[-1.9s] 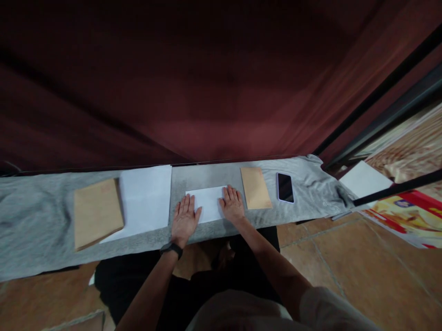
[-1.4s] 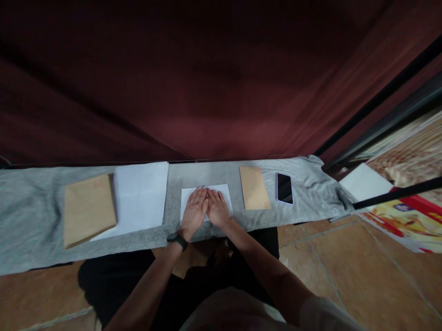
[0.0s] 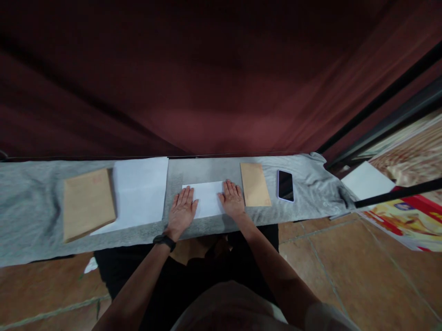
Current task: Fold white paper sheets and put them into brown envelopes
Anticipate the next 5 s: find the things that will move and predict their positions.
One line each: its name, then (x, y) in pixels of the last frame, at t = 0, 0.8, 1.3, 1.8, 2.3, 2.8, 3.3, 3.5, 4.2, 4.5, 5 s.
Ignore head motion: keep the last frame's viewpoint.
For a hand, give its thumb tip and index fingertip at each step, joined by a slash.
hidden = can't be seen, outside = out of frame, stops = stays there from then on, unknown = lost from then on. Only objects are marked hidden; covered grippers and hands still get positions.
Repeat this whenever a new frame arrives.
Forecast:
folded white paper sheet: (206, 200) (207, 200) (205, 200) (207, 200) (207, 200) (210, 172) (208, 195) (204, 194) stops
left hand: (196, 202)/(192, 190) (202, 206)/(201, 194) (198, 199)/(191, 187) (197, 203)/(191, 189) (202, 213)/(199, 198) (185, 208)/(181, 197) (195, 200)/(191, 189) (192, 198)/(188, 186) (190, 193)/(189, 185) (218, 192)/(219, 183) (206, 183)/(205, 173)
right hand: (220, 195)/(224, 184) (214, 196)/(216, 186) (216, 197)/(219, 185) (221, 192)/(224, 181) (222, 186)/(219, 185) (215, 193)/(211, 192) (197, 216)/(193, 213) (207, 216)/(201, 209) (217, 215)/(209, 210) stops

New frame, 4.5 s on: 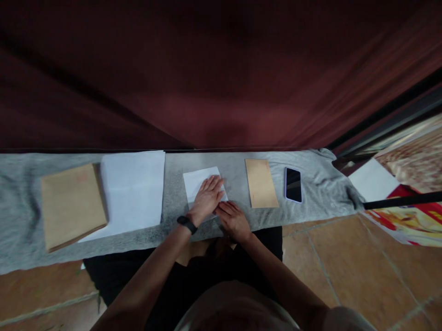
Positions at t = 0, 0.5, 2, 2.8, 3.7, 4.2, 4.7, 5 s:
left hand: (221, 191)/(223, 181) (208, 181)/(207, 169) (208, 223)/(209, 208) (199, 226)/(210, 214) (195, 225)/(204, 213) (198, 226)/(202, 219) (212, 199)/(212, 188) (185, 212)/(194, 201)
right hand: (219, 217)/(211, 211) (221, 216)/(212, 210) (213, 192)/(210, 182) (191, 188)/(186, 179) (226, 199)/(218, 190) (229, 214)/(219, 210) stops

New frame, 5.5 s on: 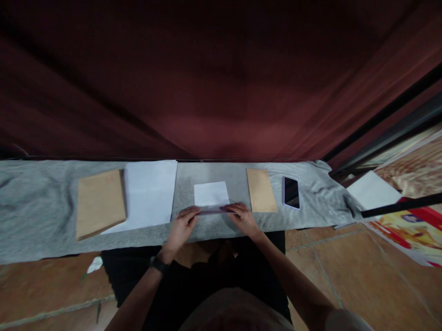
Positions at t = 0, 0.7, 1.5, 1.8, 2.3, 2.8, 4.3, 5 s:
left hand: (197, 216)/(200, 212) (196, 205)/(198, 206) (196, 196)/(194, 197) (197, 196)/(195, 197) (197, 196)/(195, 197) (198, 195)/(195, 195) (208, 200)/(207, 188) (203, 203)/(199, 191)

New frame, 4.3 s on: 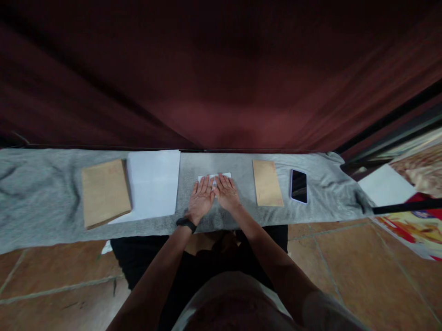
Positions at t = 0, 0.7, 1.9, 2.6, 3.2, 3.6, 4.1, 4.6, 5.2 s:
folded white paper sheet: (215, 186) (215, 186) (216, 186) (215, 186) (225, 175) (216, 187) stops
left hand: (213, 192)/(212, 180) (207, 196)/(203, 183) (213, 189)/(209, 178) (204, 192)/(199, 183) (205, 180)/(204, 177) (207, 192)/(196, 179) (203, 190)/(195, 175) (231, 192)/(230, 181) (210, 192)/(206, 180)
right hand: (215, 188)/(216, 178) (226, 189)/(228, 178) (221, 190)/(225, 178) (226, 191)/(229, 179) (228, 182)/(222, 178) (233, 186)/(230, 184) (229, 194)/(225, 184) stops

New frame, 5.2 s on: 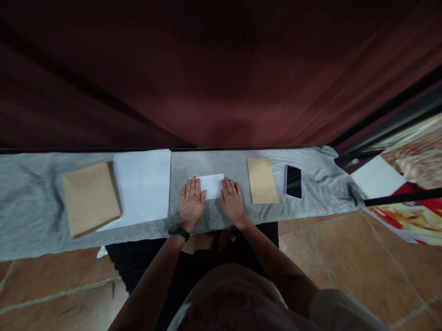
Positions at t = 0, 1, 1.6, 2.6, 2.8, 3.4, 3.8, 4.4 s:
left hand: (204, 193)/(199, 180) (217, 190)/(215, 178) (206, 192)/(202, 179) (216, 203)/(211, 189) (211, 205)/(205, 190) (210, 207)/(209, 191) (211, 207)/(209, 192) (214, 204)/(211, 190)
right hand: (222, 192)/(221, 181) (225, 194)/(221, 184) (215, 191)/(217, 178) (219, 191)/(221, 179) (220, 191)/(223, 178) (213, 205)/(216, 190) (218, 200)/(218, 188) (221, 188)/(219, 178)

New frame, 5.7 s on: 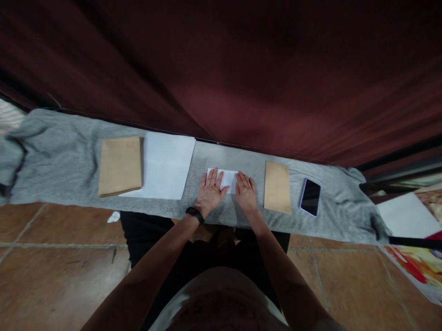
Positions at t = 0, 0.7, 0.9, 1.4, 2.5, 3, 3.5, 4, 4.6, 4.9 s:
left hand: (227, 187)/(222, 173) (213, 188)/(208, 174) (214, 188)/(209, 174) (214, 188)/(209, 174) (214, 188)/(209, 174) (233, 199)/(235, 187) (214, 185)/(211, 177) (220, 181)/(218, 174) (214, 190)/(206, 174) (210, 189)/(204, 170)
right hand: (238, 185)/(236, 174) (243, 187)/(243, 178) (233, 192)/(232, 182) (232, 190)/(233, 179) (234, 207)/(235, 194) (235, 208)/(234, 196) (236, 207)/(235, 194) (232, 193)/(228, 184) (239, 194)/(233, 196) (241, 204)/(233, 205)

